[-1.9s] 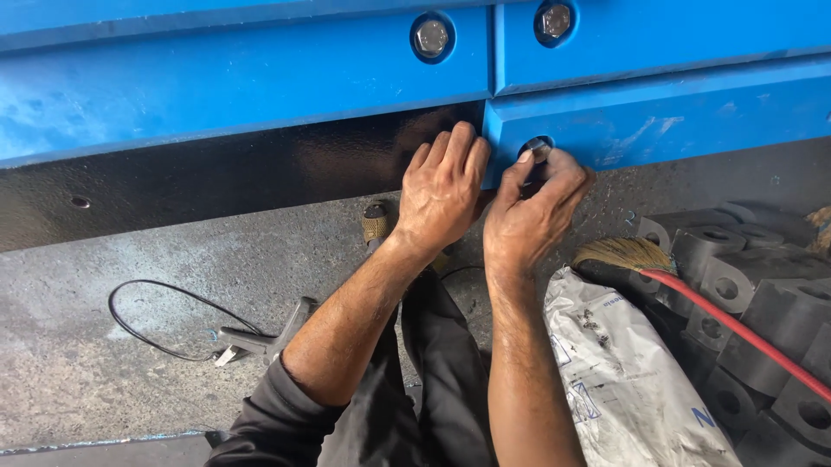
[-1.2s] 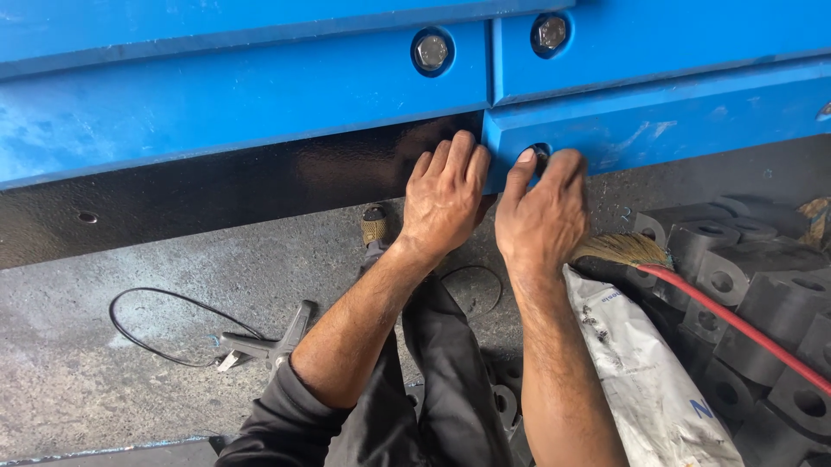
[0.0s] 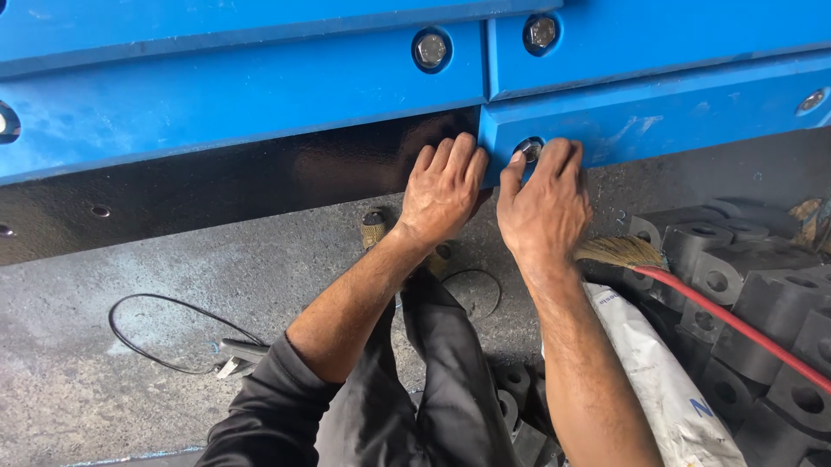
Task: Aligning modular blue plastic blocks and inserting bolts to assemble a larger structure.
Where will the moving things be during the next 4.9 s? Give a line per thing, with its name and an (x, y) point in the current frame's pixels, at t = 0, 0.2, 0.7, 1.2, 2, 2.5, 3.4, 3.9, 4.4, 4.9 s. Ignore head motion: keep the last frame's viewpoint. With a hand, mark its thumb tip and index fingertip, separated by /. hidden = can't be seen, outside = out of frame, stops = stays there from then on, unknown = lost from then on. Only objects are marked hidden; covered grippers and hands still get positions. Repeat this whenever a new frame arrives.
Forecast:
long blue plastic block with two holes: (662, 121) (656, 121) (646, 121) (635, 117) (667, 114) (648, 113) (623, 136) (623, 131) (618, 129) (636, 137)
left hand: (480, 185)/(474, 155) (481, 187)/(474, 154) (480, 191)/(471, 156) (471, 183)/(465, 155) (482, 194)/(470, 161) (478, 185)/(458, 172) (468, 193)/(459, 181) (460, 190)/(459, 177) (457, 192)/(452, 178) (469, 203)/(452, 185)
right hand: (517, 156)/(549, 157) (515, 155)/(541, 158) (508, 163)/(532, 164) (515, 144)/(535, 154) (511, 151)/(537, 153) (494, 158)/(516, 152) (488, 180)/(504, 174) (495, 184)/(502, 171) (495, 194)/(497, 179) (511, 187)/(511, 170)

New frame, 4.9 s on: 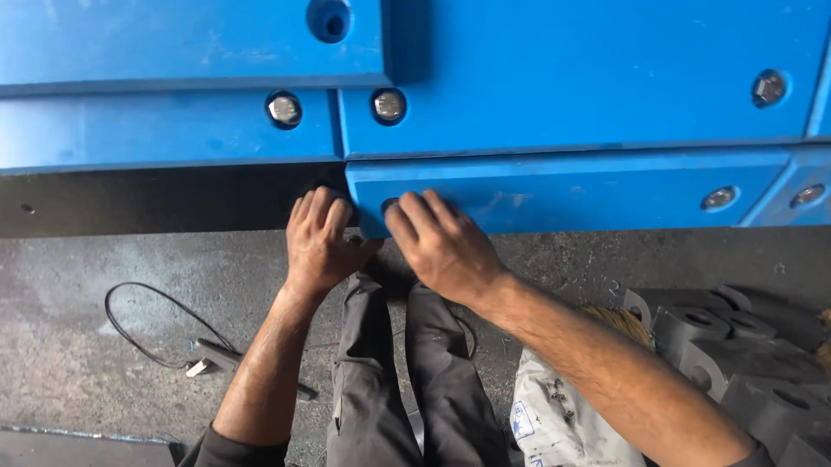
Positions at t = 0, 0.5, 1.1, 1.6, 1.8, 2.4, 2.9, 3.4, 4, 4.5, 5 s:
long blue plastic block with two holes: (558, 195) (548, 194) (530, 180) (533, 180) (530, 173) (543, 175) (520, 174) (509, 173) stops
silver hex bolt: (391, 209) (513, 96) outside stops
silver hex bolt: (718, 198) (718, 198) (706, 175) (714, 177) (703, 173) (704, 175) (700, 170) (701, 167) (710, 163) (707, 165) (718, 167)
flat metal washer: hidden hidden hidden (389, 188) (417, 193) (486, 43) stops
left hand: (376, 239)/(348, 220) (386, 230)/(380, 211) (401, 225)/(378, 197) (390, 203)/(378, 200) (408, 207)/(398, 206) (530, 180)/(524, 155) (524, 223)/(571, 168) (522, 217)/(564, 173) (519, 219)/(571, 165) stops
right hand: (402, 231)/(400, 214) (536, 100)/(553, 88) (693, 184)/(712, 184) (698, 182)/(727, 177) (699, 187)/(716, 166) (685, 186)/(707, 175) (687, 182)/(704, 165) (675, 178)/(706, 158) (692, 178)/(701, 157) (675, 177)/(703, 171) (689, 181)/(719, 175)

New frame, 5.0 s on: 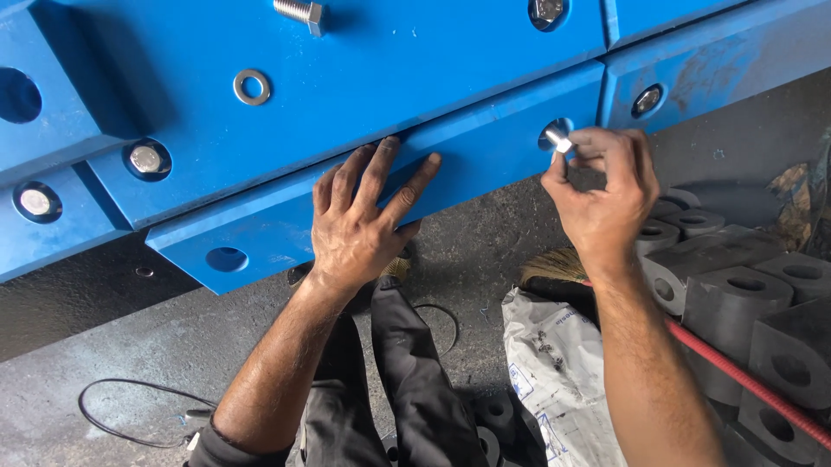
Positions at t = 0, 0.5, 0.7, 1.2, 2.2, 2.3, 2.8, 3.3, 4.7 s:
long blue plastic block with two holes: (384, 183) (386, 185) (405, 203) (449, 250) (481, 295) (488, 299) (470, 321) (422, 293) (430, 167)
silver hex bolt: (558, 139) (573, 109) (546, 11) (562, 11) stops
flat metal washer: hidden (547, 136) (547, 136) (547, 136) (457, 198) (464, 202) (449, 119) (393, 65) (393, 65)
left hand: (420, 228)/(436, 168) (421, 233)/(434, 172) (418, 248)/(432, 187) (492, 317)/(422, 260) (465, 215)/(448, 205) (469, 225)/(457, 211) (447, 136)/(449, 124) (394, 315)/(417, 259) (380, 222)/(346, 164)
right hand: (558, 150)/(579, 139) (575, 123)/(594, 109) (560, 33)/(588, 11) (477, 366)/(486, 325) (525, 376)/(535, 367) (528, 382)/(537, 369) (534, 390)/(544, 376) (501, 313)/(508, 272) (563, 161)/(550, 140)

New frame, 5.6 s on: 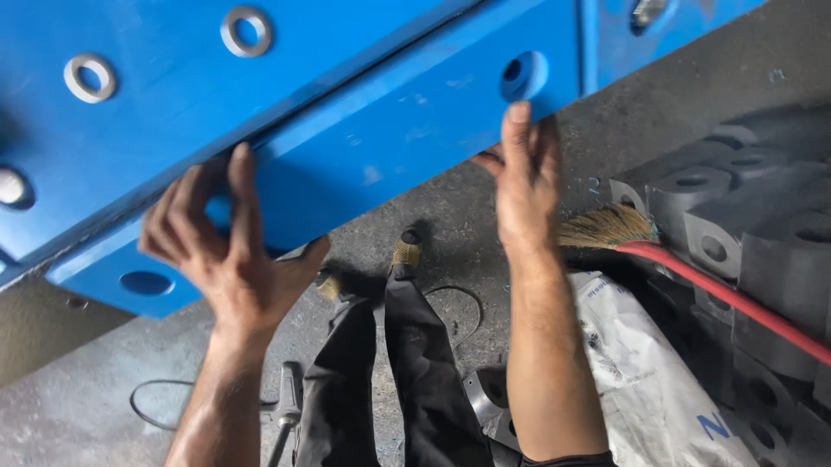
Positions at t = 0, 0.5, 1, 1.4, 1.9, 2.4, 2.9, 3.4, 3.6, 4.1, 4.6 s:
long blue plastic block with two holes: (331, 169) (399, 137) (382, 126) (317, 169) (331, 171) (350, 155) (359, 155) (350, 164) (348, 161) (345, 165) (337, 165)
silver hex bolt: outside outside outside outside outside outside outside outside outside (541, 83) (528, 79)
flat metal washer: (247, 32) (247, 32) (247, 32) (247, 32) (285, 43) (553, 76) hidden hidden hidden hidden hidden
left hand: (325, 221)/(251, 160) (347, 183)/(328, 138) (342, 170)/(334, 115) (315, 236)/(252, 143) (334, 216)/(275, 146) (339, 202)/(276, 138) (339, 203)/(276, 147) (343, 215)/(290, 146) stops
right hand: (526, 116)/(538, 85) (546, 129)/(525, 101) (530, 129)/(504, 105) (522, 102)/(541, 117) (271, 44)/(306, 22) (555, 87)/(565, 95) outside outside outside (535, 110)/(556, 73) (516, 98)/(539, 65)

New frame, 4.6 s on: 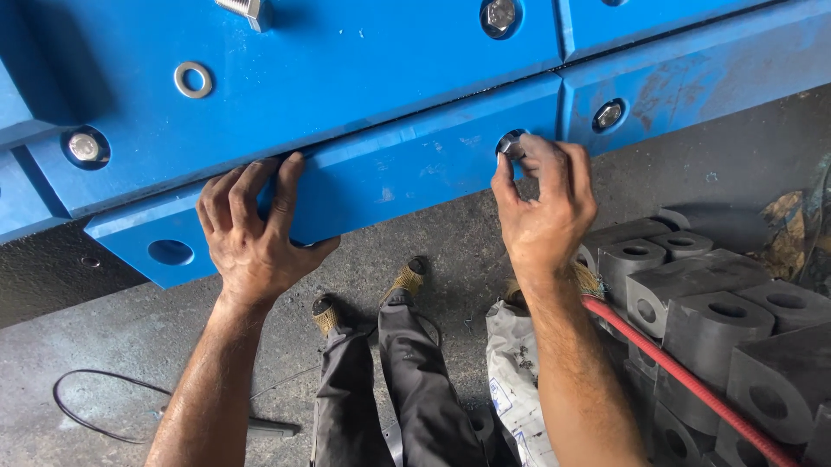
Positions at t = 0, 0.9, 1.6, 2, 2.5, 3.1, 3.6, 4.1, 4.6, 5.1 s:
long blue plastic block with two holes: (340, 185) (343, 180) (339, 178) (338, 179) (342, 181) (341, 179) (339, 183) (336, 188) (336, 194) (317, 177)
silver hex bolt: (244, 8) (244, 8) (244, 8) (244, 8) (244, 8) (244, 8) (244, 8) (244, 8) (274, 40) (243, 92)
silver hex bolt: (513, 148) (517, 142) (519, 134) (520, 133) (513, 139) (513, 137) (515, 137) (499, 145) (485, 153) (485, 153)
flat metal washer: (193, 80) (193, 80) (193, 80) (193, 80) (193, 80) (193, 80) (193, 80) (193, 80) (193, 80) (188, 104)
left hand: (335, 227)/(300, 164) (339, 227)/(303, 160) (337, 229)/(300, 160) (332, 230)/(301, 159) (335, 236)/(303, 162) (335, 236)/(302, 160) (338, 237)/(301, 160) (334, 236)/(296, 162) (316, 214)/(311, 163) (309, 238)/(325, 209)
right hand: (501, 159)/(523, 139) (508, 157)/(529, 140) (506, 139)/(529, 155) (507, 141)/(530, 152) (501, 146)/(535, 142) (503, 147)/(527, 150) (502, 145)/(528, 153) (428, 141)/(452, 139) (265, 55)/(273, 8) (232, 41)/(267, 56)

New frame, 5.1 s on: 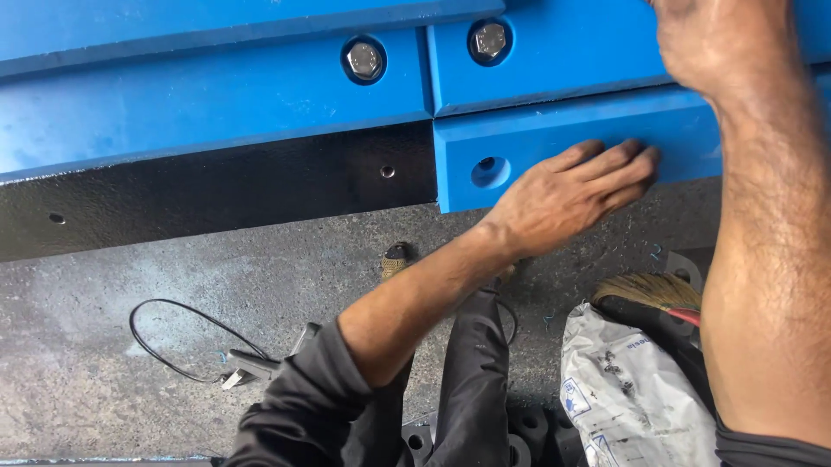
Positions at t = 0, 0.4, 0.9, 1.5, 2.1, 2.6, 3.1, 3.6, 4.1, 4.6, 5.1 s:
long blue plastic block with two holes: (649, 139) (680, 140) (669, 148) (661, 154) (661, 154) (657, 156) (659, 158) (650, 156) (646, 153) (648, 155) (661, 154)
silver hex bolt: (697, 30) (679, 73) (556, 227) (512, 194) (499, 181) stops
flat metal washer: (633, 32) (616, 50) (503, 174) (503, 174) hidden hidden hidden hidden hidden hidden hidden
left hand: (598, 201)/(649, 174) (445, 216)/(465, 157) (454, 218)/(475, 167) (449, 221)/(471, 174) stops
right hand: outside (633, 49)/(637, 70) (525, 201)/(543, 190) (504, 208)/(528, 188) (483, 193)/(509, 177) (485, 195)/(508, 180) (485, 189)/(509, 182) (498, 170)/(514, 189) (493, 174)/(512, 191) (491, 180)/(510, 193) (494, 183)/(518, 188)

